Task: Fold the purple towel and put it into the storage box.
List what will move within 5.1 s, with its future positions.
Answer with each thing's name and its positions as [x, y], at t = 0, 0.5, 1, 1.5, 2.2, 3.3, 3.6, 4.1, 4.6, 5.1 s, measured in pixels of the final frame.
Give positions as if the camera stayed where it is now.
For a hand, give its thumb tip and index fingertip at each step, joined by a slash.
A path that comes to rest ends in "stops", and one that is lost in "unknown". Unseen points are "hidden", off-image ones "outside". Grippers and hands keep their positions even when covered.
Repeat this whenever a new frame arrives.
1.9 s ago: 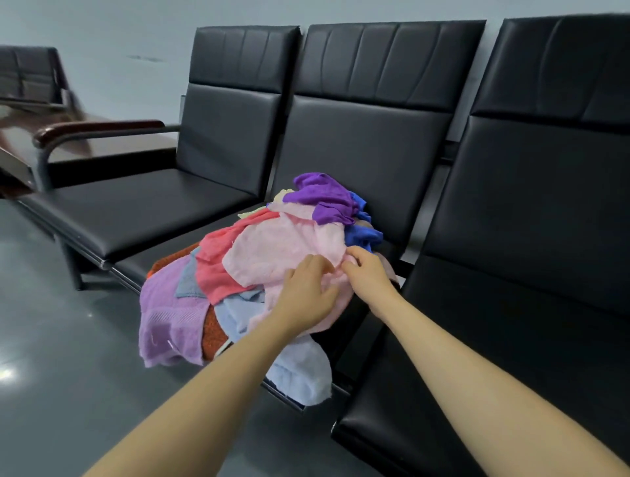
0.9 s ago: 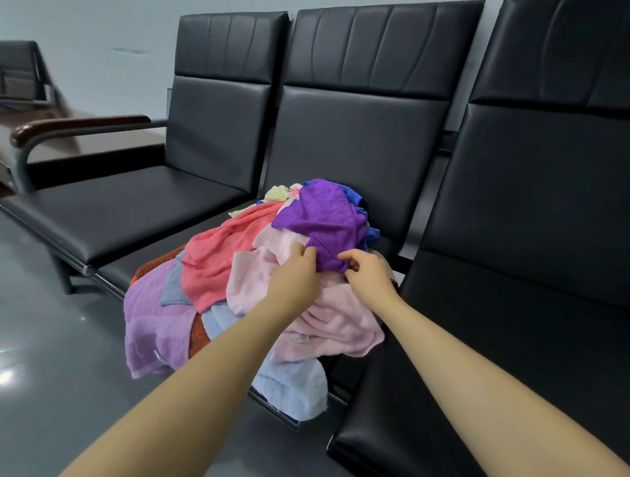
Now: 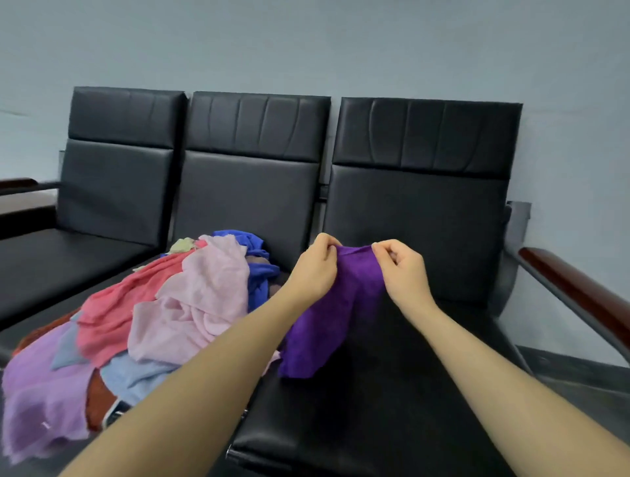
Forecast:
purple towel: [330, 310] [422, 318] [410, 323] [410, 315] [431, 265] [409, 379] [405, 365] [400, 361] [396, 364] [385, 369]
left hand: [333, 244]/[341, 248] [400, 218]/[398, 227] [342, 220]/[349, 217] [306, 231]/[317, 228] [332, 199]/[338, 192] [321, 333]/[314, 334] [319, 310]/[311, 311] [326, 339]/[301, 331] [315, 345]/[307, 339] [341, 324]/[334, 309]
right hand: [375, 244]/[367, 251] [428, 211]/[439, 236] [462, 258]/[448, 258] [506, 258]/[495, 257] [525, 218]/[509, 211] [462, 352]/[460, 351] [465, 330]/[466, 329] [435, 349]/[446, 335] [443, 344]/[440, 318] [376, 360]/[379, 340]

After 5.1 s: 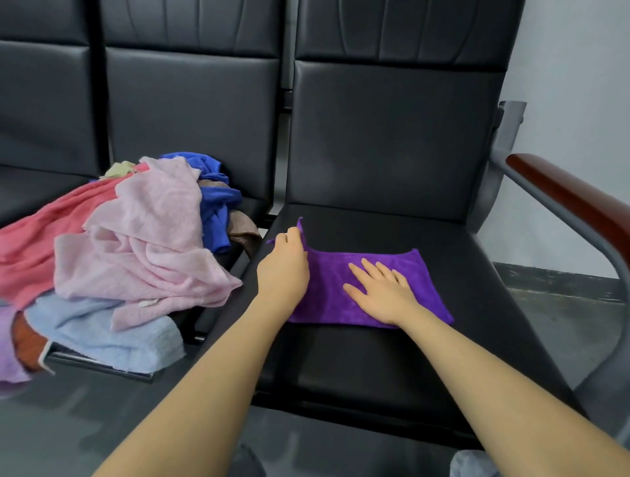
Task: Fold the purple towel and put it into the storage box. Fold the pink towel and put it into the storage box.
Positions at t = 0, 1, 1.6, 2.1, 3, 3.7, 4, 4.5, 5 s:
purple towel: [340, 287] [383, 294] [368, 290] [358, 271] outside outside outside outside outside
left hand: [304, 246]/[296, 231] [349, 264]/[341, 252] [335, 280]/[332, 258] [322, 261]/[320, 241] outside outside outside outside outside
right hand: [344, 282]/[349, 262] [393, 278]/[412, 283] [390, 272]/[422, 279] [384, 246]/[396, 253] outside outside outside outside outside

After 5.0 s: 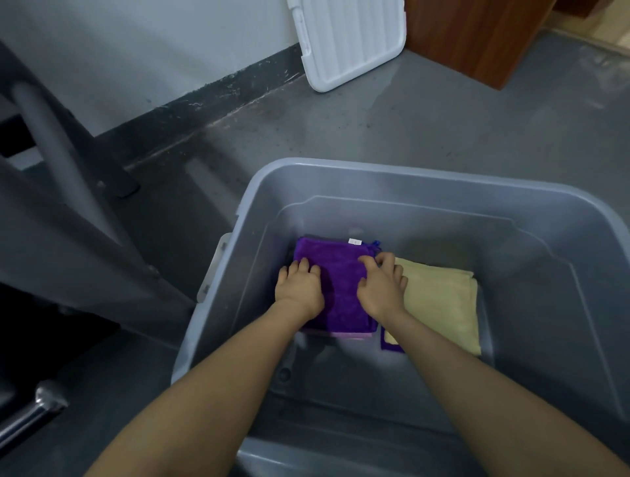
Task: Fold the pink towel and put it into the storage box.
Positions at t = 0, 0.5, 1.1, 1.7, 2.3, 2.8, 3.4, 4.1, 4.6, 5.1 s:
purple towel: [339, 285] [328, 307] [328, 307] hidden hidden hidden hidden hidden hidden hidden
left hand: [317, 287]/[314, 263] [281, 218]/[282, 206] unknown
right hand: [365, 277]/[361, 256] [382, 218]/[363, 207] unknown

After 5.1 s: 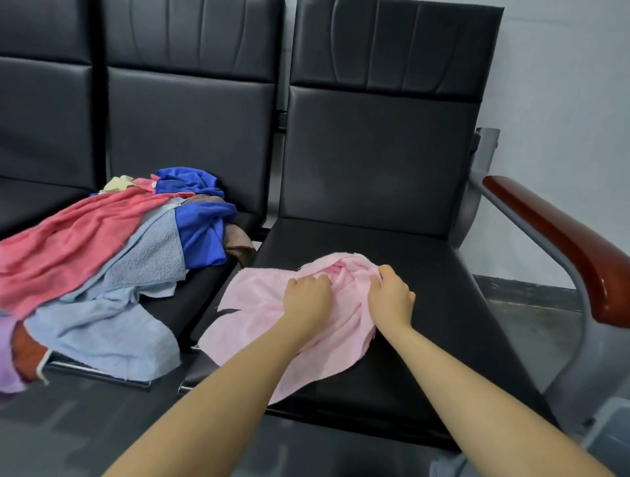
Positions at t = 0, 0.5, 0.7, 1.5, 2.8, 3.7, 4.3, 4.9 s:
light pink towel: [320, 334] [320, 306] [316, 305] [331, 311] [386, 256] [393, 245] [411, 215] [413, 218]
left hand: [318, 285]/[321, 284] [334, 204]/[347, 206] [341, 201]/[353, 201] [354, 211]/[359, 218] [365, 134]/[398, 116] [326, 73]/[320, 84] [281, 39]/[291, 13] [273, 89]/[287, 86]
right hand: [380, 275]/[373, 282] [376, 223]/[370, 203] [356, 218]/[346, 220] [396, 232]/[390, 215] [382, 138]/[377, 130] [477, 102]/[457, 88] [585, 84]/[570, 42] [571, 119]/[556, 99]

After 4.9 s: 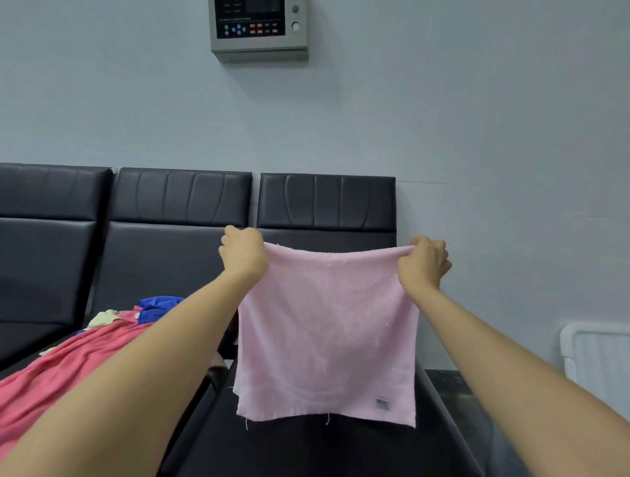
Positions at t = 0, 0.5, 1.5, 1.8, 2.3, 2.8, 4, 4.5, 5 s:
light pink towel: [328, 334] [326, 327] [332, 296] [333, 319] [331, 388] [323, 399] [319, 412] [335, 416] [348, 416]
left hand: [244, 254]/[252, 253] [235, 266]/[242, 245] [268, 257]/[269, 237] [259, 290]/[269, 281] [260, 336]/[259, 343] [256, 359]/[253, 366] [268, 382]/[266, 375] [329, 347]/[319, 382] [313, 386]/[307, 380]
right hand: [421, 260]/[413, 248] [427, 257]/[421, 255] [409, 261]/[399, 252] [406, 293]/[395, 285] [401, 344]/[394, 349] [385, 364]/[382, 371] [304, 404]/[304, 385] [355, 379]/[348, 383] [362, 386]/[380, 393]

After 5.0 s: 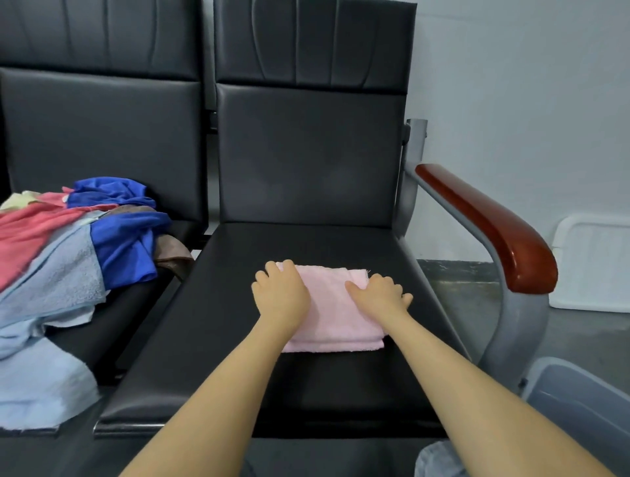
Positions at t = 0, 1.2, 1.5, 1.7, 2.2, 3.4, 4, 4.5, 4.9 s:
light pink towel: [332, 309] [432, 270] outside outside outside outside outside hidden hidden
left hand: [292, 279]/[284, 273] [384, 228]/[373, 221] [574, 266]/[547, 246] outside outside outside outside [425, 224]/[416, 211] [225, 207]/[223, 208]
right hand: [351, 279]/[370, 286] [456, 221]/[475, 223] outside outside outside outside outside [488, 245]/[478, 239] [286, 216]/[282, 220]

